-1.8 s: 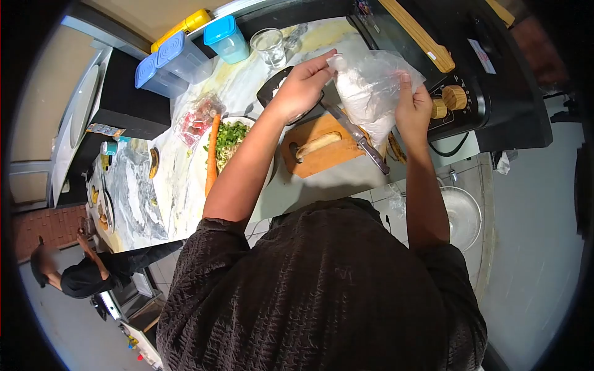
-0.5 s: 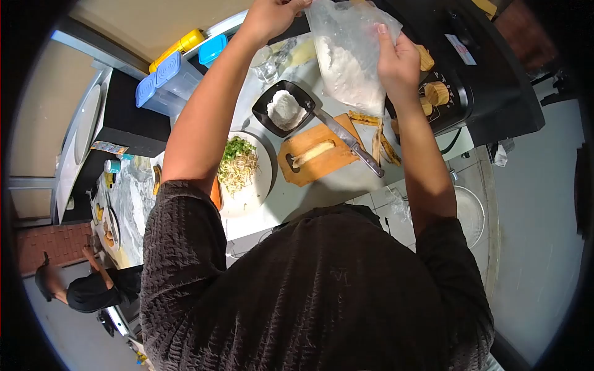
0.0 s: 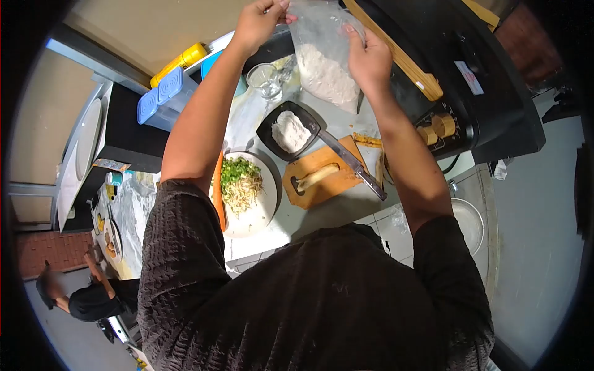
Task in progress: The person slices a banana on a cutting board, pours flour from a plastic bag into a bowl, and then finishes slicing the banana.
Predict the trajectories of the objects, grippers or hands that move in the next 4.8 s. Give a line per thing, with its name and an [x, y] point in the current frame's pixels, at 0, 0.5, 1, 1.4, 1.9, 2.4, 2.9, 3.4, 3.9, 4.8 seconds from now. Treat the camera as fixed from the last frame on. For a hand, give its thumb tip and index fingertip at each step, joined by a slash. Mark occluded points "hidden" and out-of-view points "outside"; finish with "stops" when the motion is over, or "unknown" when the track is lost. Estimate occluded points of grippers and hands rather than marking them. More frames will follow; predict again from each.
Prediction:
clear plastic bag of flour: [325, 58] [296, 41] [292, 41] [289, 39] [303, 82] stops
kitchen knife: [354, 164] [354, 164] [354, 164] [354, 164] [354, 164] [354, 164] [349, 158] [361, 154] [358, 165] [357, 165]
peeled banana: [318, 175] [318, 175] [318, 175] [318, 175] [318, 175] [318, 175] [318, 175] [323, 171] [330, 172] [329, 177]
left hand: [283, 4]/[289, 11] [255, 6]/[260, 10] [248, 12]/[253, 16] [245, 14]/[246, 16] [231, 65]/[235, 77] [262, 141]/[262, 149] [274, 159]/[273, 163] [327, 179]/[320, 165] [334, 180]/[326, 167] [297, 157]/[291, 153]
right hand: [348, 27]/[347, 26] [309, 2]/[312, 9] [308, 15]/[318, 9] [317, 38]/[313, 42] [333, 88]/[333, 90] [343, 147]/[340, 140] [358, 177]/[368, 170] [370, 187]/[373, 186] [369, 196]/[367, 202] [367, 197]/[366, 197]

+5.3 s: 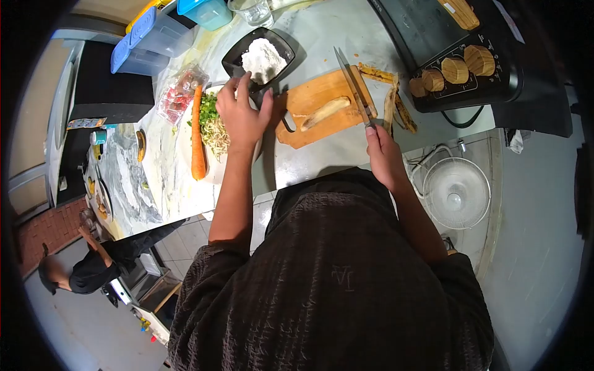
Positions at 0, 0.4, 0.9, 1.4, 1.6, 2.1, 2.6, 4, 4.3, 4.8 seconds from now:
kitchen knife: [355, 95] [357, 90] [348, 102] [349, 106] [350, 107] [352, 108] [351, 107] [354, 100] stops
peeled banana: [326, 111] [330, 108] [329, 107] [329, 107] [330, 107] [330, 107] [330, 107] [329, 106] [337, 104] [334, 104]
left hand: [268, 92]/[255, 77] [334, 114]/[326, 100] [334, 114]/[327, 102] [334, 114]/[326, 104] [335, 114]/[326, 103] [335, 114]/[326, 103] [335, 114]/[327, 103] [335, 112]/[326, 100] [330, 102]/[331, 74] [336, 105]/[341, 72]
right hand: [370, 130]/[367, 131] [372, 127]/[368, 137] [364, 140]/[366, 147] [365, 145]/[366, 152] [365, 148]/[366, 153] [366, 147]/[367, 155] [365, 149]/[367, 157] [368, 137]/[374, 142] stops

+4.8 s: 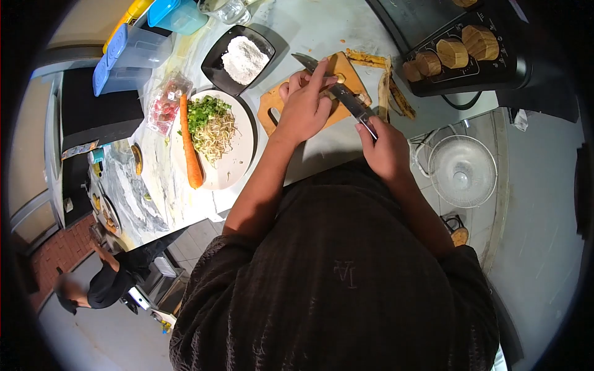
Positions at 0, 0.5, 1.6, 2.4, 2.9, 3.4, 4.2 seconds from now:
left hand: [324, 99]/[326, 63] [321, 105]/[314, 92] [322, 109]/[315, 97] [323, 108]/[315, 96] [315, 101]/[308, 75] [319, 96]/[319, 63] [314, 100]/[309, 87]
right hand: [360, 126]/[370, 129] [359, 129]/[365, 139] [355, 135]/[358, 144] [349, 136]/[355, 143] [359, 130]/[368, 132] [358, 123]/[368, 125] [357, 128]/[366, 140]

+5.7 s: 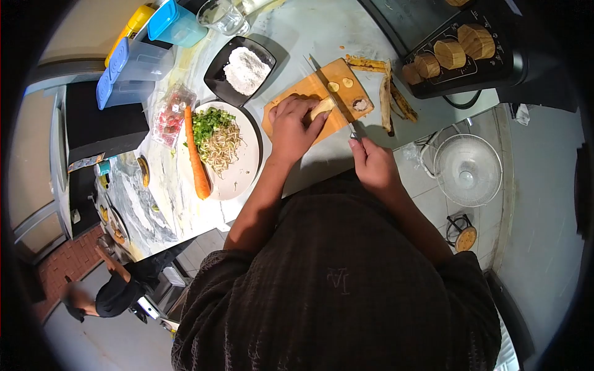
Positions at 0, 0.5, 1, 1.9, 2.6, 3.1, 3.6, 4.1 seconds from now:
round banana slice: hidden [339, 100] [333, 83] [329, 74] stops
right hand: [352, 141]/[360, 151] [363, 143]/[369, 145] [360, 130]/[371, 132] [358, 129]/[367, 131] [355, 142]/[361, 148] stops

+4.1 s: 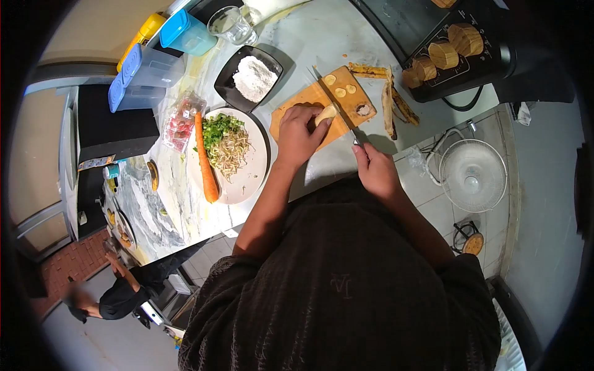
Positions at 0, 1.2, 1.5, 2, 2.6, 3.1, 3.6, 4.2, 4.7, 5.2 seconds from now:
round banana slice: hidden hidden hidden hidden hidden hidden hidden hidden [337, 108] [339, 91]
left hand: [327, 122]/[320, 113] [314, 113]/[316, 80] [317, 110]/[317, 76] [322, 101]/[331, 73] [311, 108]/[309, 99] [324, 124]/[317, 113] [324, 124]/[317, 115] [324, 123]/[318, 114] [323, 123]/[317, 114] [318, 110]/[314, 78]
right hand: [356, 148]/[362, 153] [361, 131]/[367, 127] [359, 128]/[368, 127] [361, 125]/[370, 124] [358, 138]/[363, 143] [355, 146]/[359, 150] [352, 148]/[358, 151] [353, 147]/[358, 152] [357, 147]/[361, 148] [365, 133]/[373, 132]

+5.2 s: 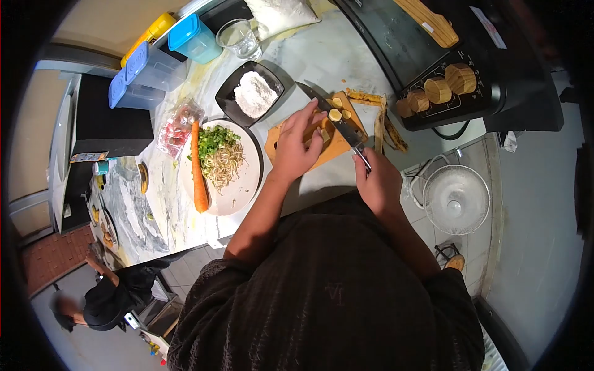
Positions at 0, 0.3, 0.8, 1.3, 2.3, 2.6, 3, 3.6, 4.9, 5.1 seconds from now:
kitchen knife: [339, 122] [338, 121] [335, 121] [336, 113] [326, 130] [325, 130] [325, 131] [325, 130] [333, 119] [334, 118]
left hand: [315, 132]/[315, 102] [317, 134]/[321, 102] [321, 129]/[324, 95] [309, 119]/[310, 90] [319, 147]/[313, 135] [318, 147]/[313, 136] [318, 147]/[313, 136] [318, 147]/[313, 136] [318, 129]/[314, 101] [320, 127]/[315, 99]
right hand: [357, 158]/[364, 157] [356, 155]/[363, 154] [353, 151]/[361, 149] [355, 146]/[362, 146] [345, 171]/[350, 176] [344, 172]/[350, 178] [343, 172]/[348, 178] [341, 171]/[346, 176] [351, 154]/[358, 153] [351, 151]/[359, 151]

